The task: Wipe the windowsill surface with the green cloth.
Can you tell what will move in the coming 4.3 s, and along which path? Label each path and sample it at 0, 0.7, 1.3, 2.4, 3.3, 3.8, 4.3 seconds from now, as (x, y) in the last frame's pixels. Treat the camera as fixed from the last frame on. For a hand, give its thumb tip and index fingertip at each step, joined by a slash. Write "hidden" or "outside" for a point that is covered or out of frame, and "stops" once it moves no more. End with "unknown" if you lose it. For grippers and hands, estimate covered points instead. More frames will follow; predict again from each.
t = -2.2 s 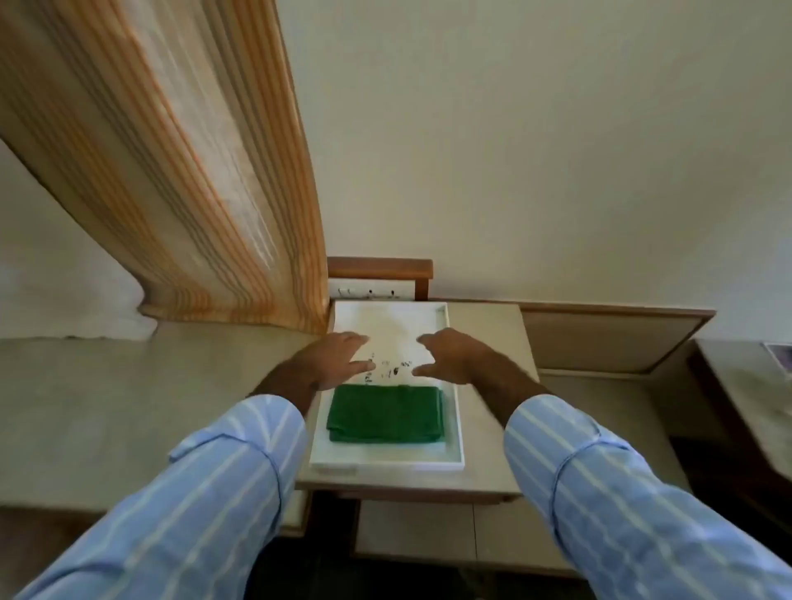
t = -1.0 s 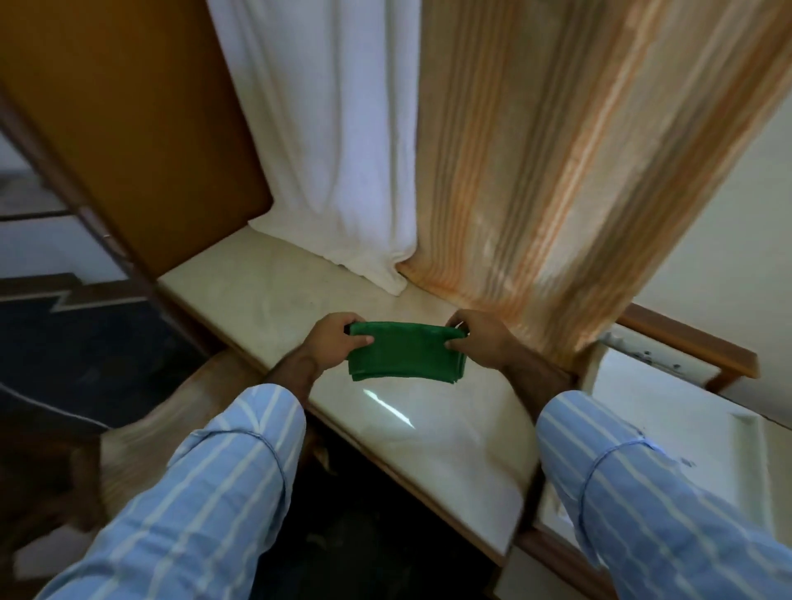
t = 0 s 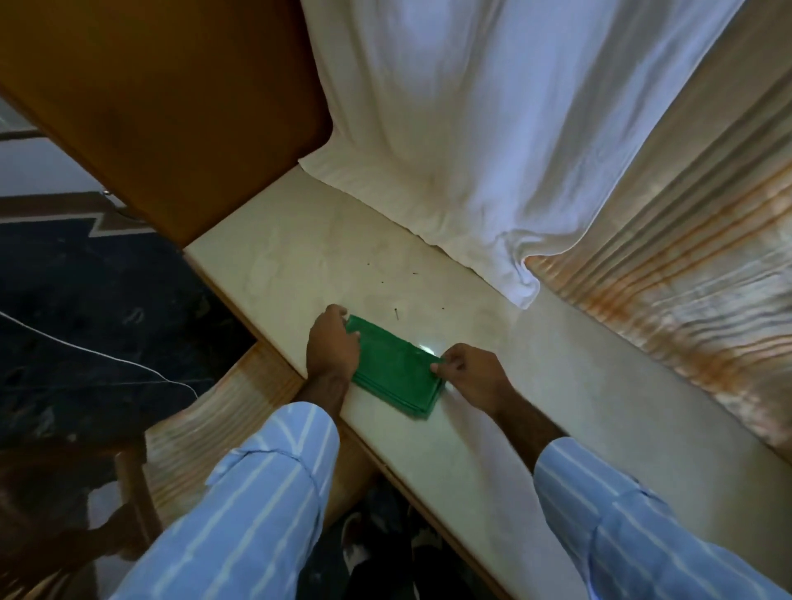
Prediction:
folded green cloth: (394, 367) (406, 305) (403, 306) (371, 242) (410, 309) (429, 301) (409, 343)
left hand: (357, 334)/(346, 316) (419, 323)/(403, 294) (415, 324)/(400, 292) (389, 256)/(367, 232) (420, 328)/(411, 290) (439, 326)/(433, 285) (417, 373)/(407, 333)
right hand: (435, 368)/(445, 368) (473, 355)/(486, 321) stops

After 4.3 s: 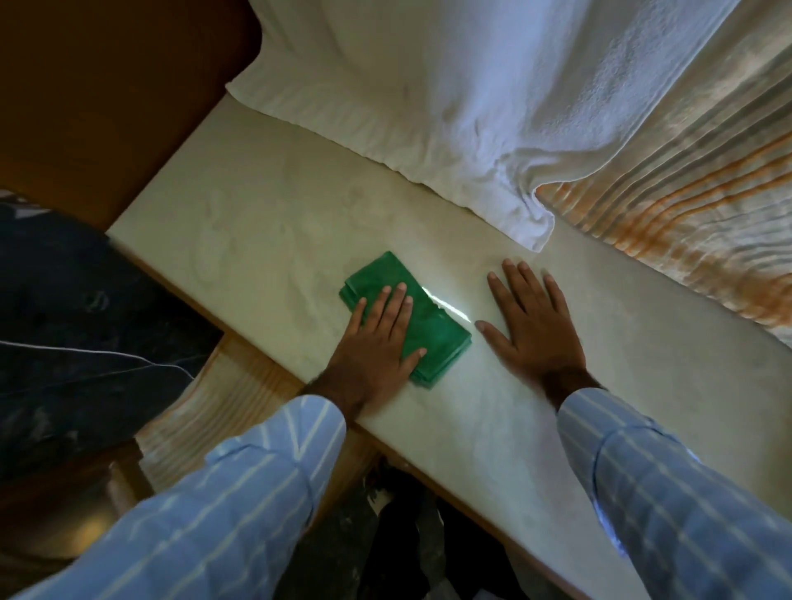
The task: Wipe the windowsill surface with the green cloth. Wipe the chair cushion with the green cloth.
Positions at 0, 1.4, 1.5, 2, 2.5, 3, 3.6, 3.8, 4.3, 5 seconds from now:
folded green cloth: (406, 318) (343, 271) (316, 283) (184, 421) (223, 459) (205, 423) (228, 427) (278, 480) (169, 428) (293, 487)
left hand: (420, 350)/(401, 302) (316, 271)/(312, 268) (279, 281)/(284, 279) (138, 454)/(139, 447) (194, 489)/(192, 485) (210, 433)/(185, 419) (230, 439)/(229, 416) (277, 497)/(278, 469) (178, 450)/(185, 444) (299, 508)/(298, 473)
right hand: (484, 319)/(497, 272) (388, 259)/(391, 257) (356, 261)/(361, 258) (217, 408)/(220, 388) (252, 437)/(250, 422) (267, 399)/(266, 371) (273, 405)/(266, 378) (272, 405)/(266, 378) (289, 405)/(286, 374) (292, 402)/(287, 374)

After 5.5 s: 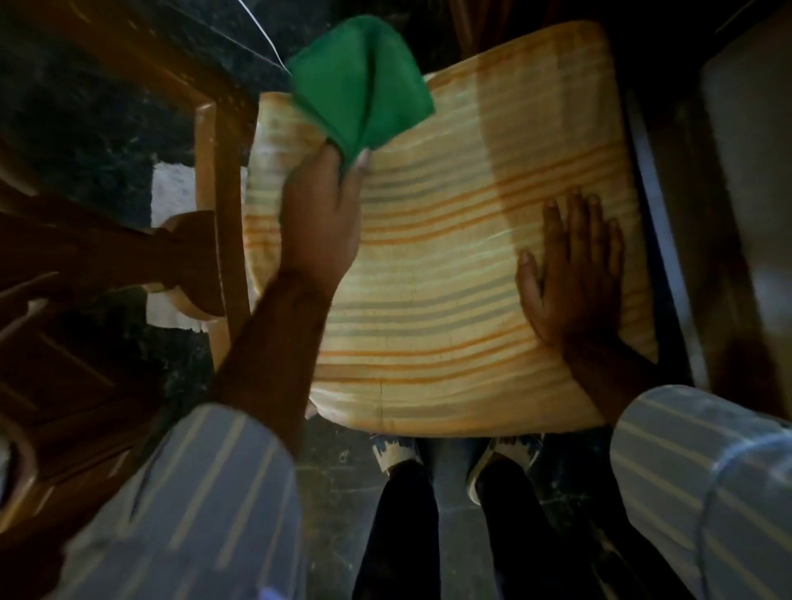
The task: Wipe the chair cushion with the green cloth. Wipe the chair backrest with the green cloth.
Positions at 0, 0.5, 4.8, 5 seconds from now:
folded green cloth: (361, 89) (405, 278) hidden hidden
left hand: (361, 155)/(366, 160) (426, 315)/(416, 267) unknown

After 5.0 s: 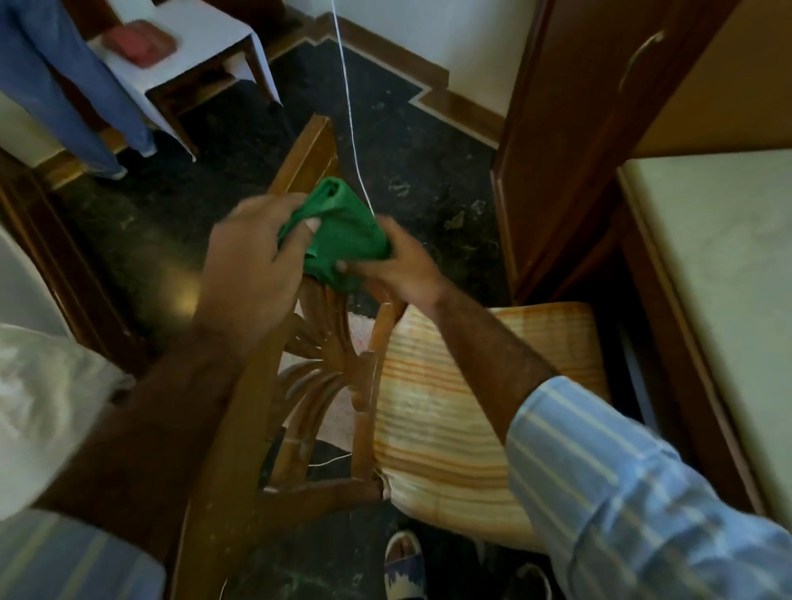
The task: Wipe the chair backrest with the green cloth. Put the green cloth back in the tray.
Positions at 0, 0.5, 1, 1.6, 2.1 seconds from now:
folded green cloth: (339, 235) (536, 274) outside hidden hidden
left hand: (309, 213)/(305, 191) (454, 256)/(471, 250) outside unknown
right hand: (335, 271)/(349, 222) (614, 283)/(594, 283) unknown

